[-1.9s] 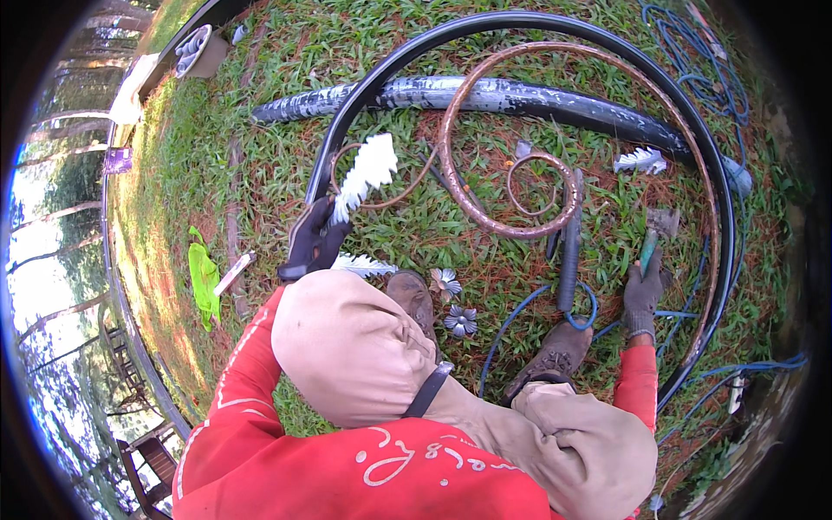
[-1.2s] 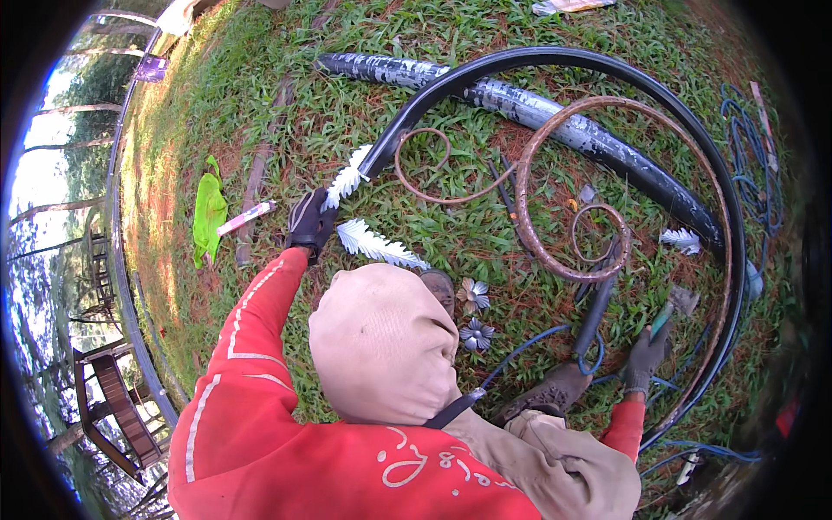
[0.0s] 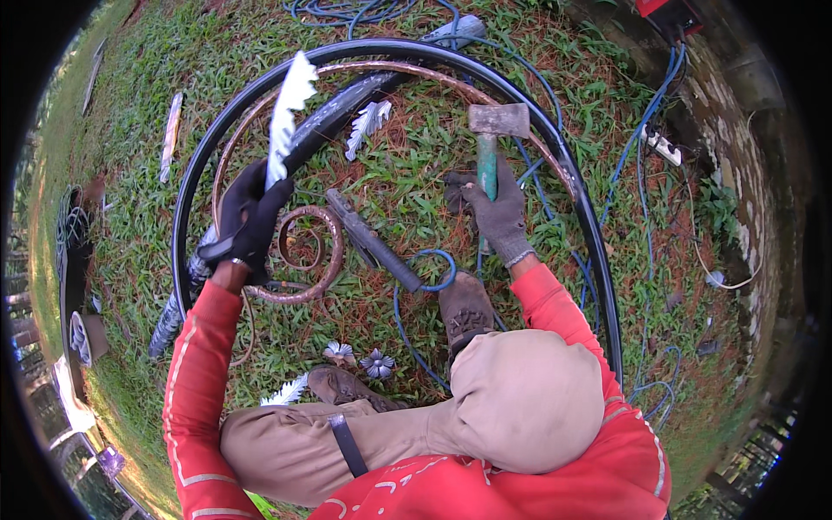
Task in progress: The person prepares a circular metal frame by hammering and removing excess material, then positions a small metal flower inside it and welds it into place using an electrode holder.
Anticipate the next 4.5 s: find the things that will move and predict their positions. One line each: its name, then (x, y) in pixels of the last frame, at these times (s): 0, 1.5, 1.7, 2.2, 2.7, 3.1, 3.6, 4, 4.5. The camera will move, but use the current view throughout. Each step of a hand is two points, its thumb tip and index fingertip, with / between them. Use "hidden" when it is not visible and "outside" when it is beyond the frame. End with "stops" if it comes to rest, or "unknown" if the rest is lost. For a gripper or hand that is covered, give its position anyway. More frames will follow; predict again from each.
green-handled hammer: (489, 156) (486, 190) (483, 186) (481, 186) (486, 185) (478, 192) (466, 191) (476, 191) (478, 189)
long silver metal leaf: (289, 114) (454, 28) stops
long silver metal leaf: (286, 393) (286, 393) (286, 393) (273, 398) (220, 213) (294, 130) (297, 136) (311, 124) (305, 124)
left hand: (291, 182)/(283, 158) (269, 378)/(262, 373) (289, 408)/(273, 402) (276, 412)/(251, 397) (228, 247)/(196, 205) (286, 96)/(286, 108) (290, 141)/(295, 148) (299, 136)/(299, 148) (285, 137)/(280, 163)
right hand: (466, 189)/(482, 155) (477, 215)/(481, 188) (472, 214)/(479, 185) (471, 215)/(475, 193) (477, 213)/(487, 183) (465, 221)/(485, 187) (454, 222)/(470, 186) (464, 222)/(481, 187) (467, 220)/(484, 186)

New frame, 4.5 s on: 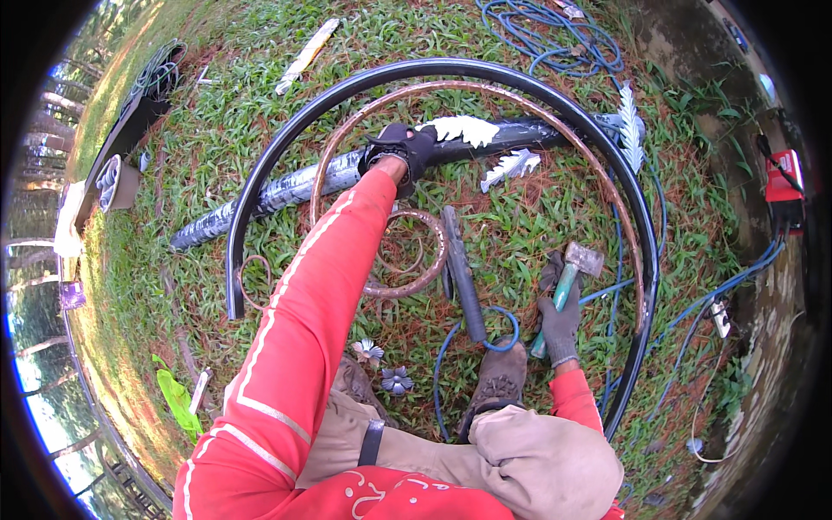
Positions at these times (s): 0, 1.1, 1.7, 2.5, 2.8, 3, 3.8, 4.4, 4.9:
green-handled hammer: (568, 278) (474, 148) (460, 138) (481, 136) (477, 139) (507, 162) (543, 250) stops
long silver metal leaf: (458, 130) (452, 134) (461, 136) (460, 138) (458, 138) (463, 137) (465, 121) (637, 131) (628, 143)
left hand: (437, 133)/(416, 152) (421, 117)/(406, 136) (429, 145)/(428, 135) (431, 145)/(431, 135) (431, 149)/(431, 138) (430, 150)/(431, 137) (477, 157)/(449, 123) (692, 140)/(678, 77) (392, 69)/(385, 64)
right hand: (545, 300)/(573, 278) (490, 188)/(492, 146) (481, 169)/(480, 128) (500, 176)/(501, 137) (498, 178)/(496, 142) (512, 203)/(524, 165) (531, 277)/(551, 256) (528, 274)/(550, 252) (528, 284)/(551, 259)

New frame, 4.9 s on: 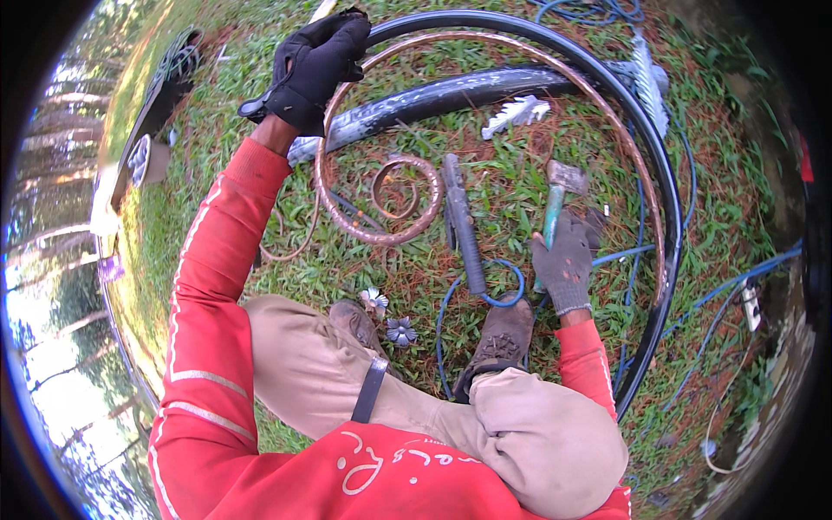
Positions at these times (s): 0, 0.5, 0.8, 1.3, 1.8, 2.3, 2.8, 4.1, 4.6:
black electrode holder: (462, 225) (468, 222) (477, 211) (482, 198) (474, 204) (468, 206) (462, 209) (341, 188) (341, 188)
small silver metal flower: (402, 331) (402, 331) (402, 331) (402, 331) (387, 325) (348, 266) (321, 263) (473, 168) (440, 215)
small rust-tinged metal flower: (374, 302) (374, 302) (374, 302) (374, 302) (360, 288) (345, 275) (330, 274) (340, 269) (340, 269)
left hand: (359, 25)/(359, 22) (266, 80)/(278, 82) (233, 117)/(246, 122) (390, 323)/(402, 307) (386, 319)/(395, 304) (352, 271)/(350, 259) (314, 265)/(314, 254) (365, 160)/(378, 165) (387, 156)/(405, 181)
right hand: (538, 238)/(565, 213) (475, 284)/(493, 246) (501, 262)/(511, 239) (503, 249)/(520, 226) (494, 259)/(518, 237) (490, 257)/(517, 236) (490, 260)/(513, 245) (488, 175)/(487, 171) (452, 217)/(455, 216)

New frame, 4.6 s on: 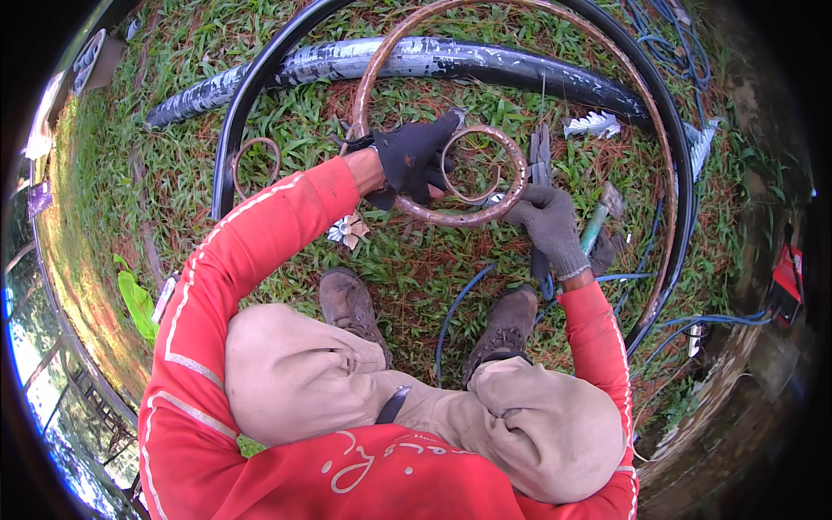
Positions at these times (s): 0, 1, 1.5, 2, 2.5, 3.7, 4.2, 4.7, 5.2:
black electrode holder: (539, 188) (539, 188) (539, 188) (539, 188) (551, 202) (718, 303) (646, 298) (638, 292) (640, 285)
small silver metal flower: (491, 199) (493, 169) (493, 169) (492, 171) (488, 183) (492, 171) stops
left hand: (454, 112)/(458, 145) (475, 174)/(474, 168) (475, 169)/(473, 159) (473, 167)/(472, 161) (467, 168)/(461, 166) (458, 160)/(455, 152) stops
right hand: (508, 207)/(506, 204) (518, 158)/(517, 150) (518, 159)/(515, 152) (517, 162)/(514, 154) (547, 212)/(558, 202) (656, 324)/(688, 308) (603, 333)/(627, 302) (596, 320)/(620, 288) (586, 319)/(607, 285)

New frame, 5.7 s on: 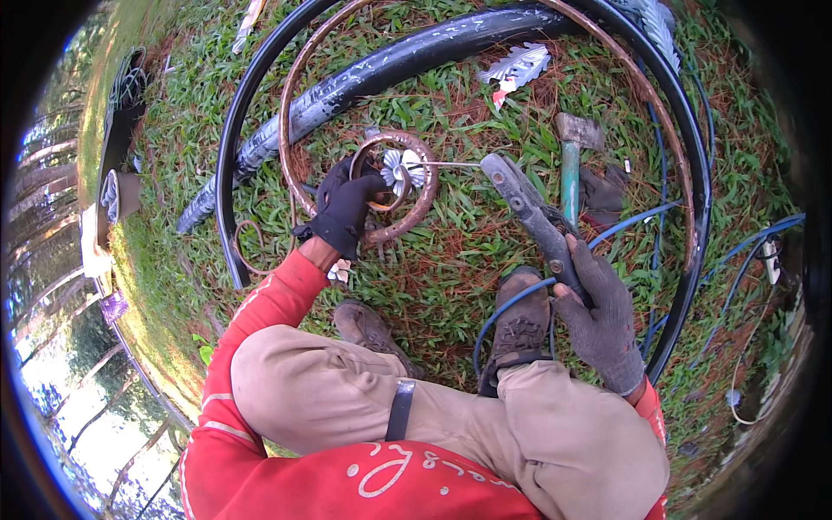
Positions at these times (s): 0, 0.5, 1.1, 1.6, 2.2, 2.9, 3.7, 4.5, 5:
black electrode holder: (536, 221) (541, 216) (568, 207) (565, 216) (561, 219) (560, 209) (556, 218) (531, 221) (528, 220)
right hand: (563, 290)/(574, 233) (565, 286)/(575, 232) (585, 279)/(600, 228) (587, 286)/(600, 234) (581, 292)/(595, 242) (582, 284)/(597, 235) (581, 290)/(596, 239) (562, 286)/(569, 232) (561, 285)/(565, 232)

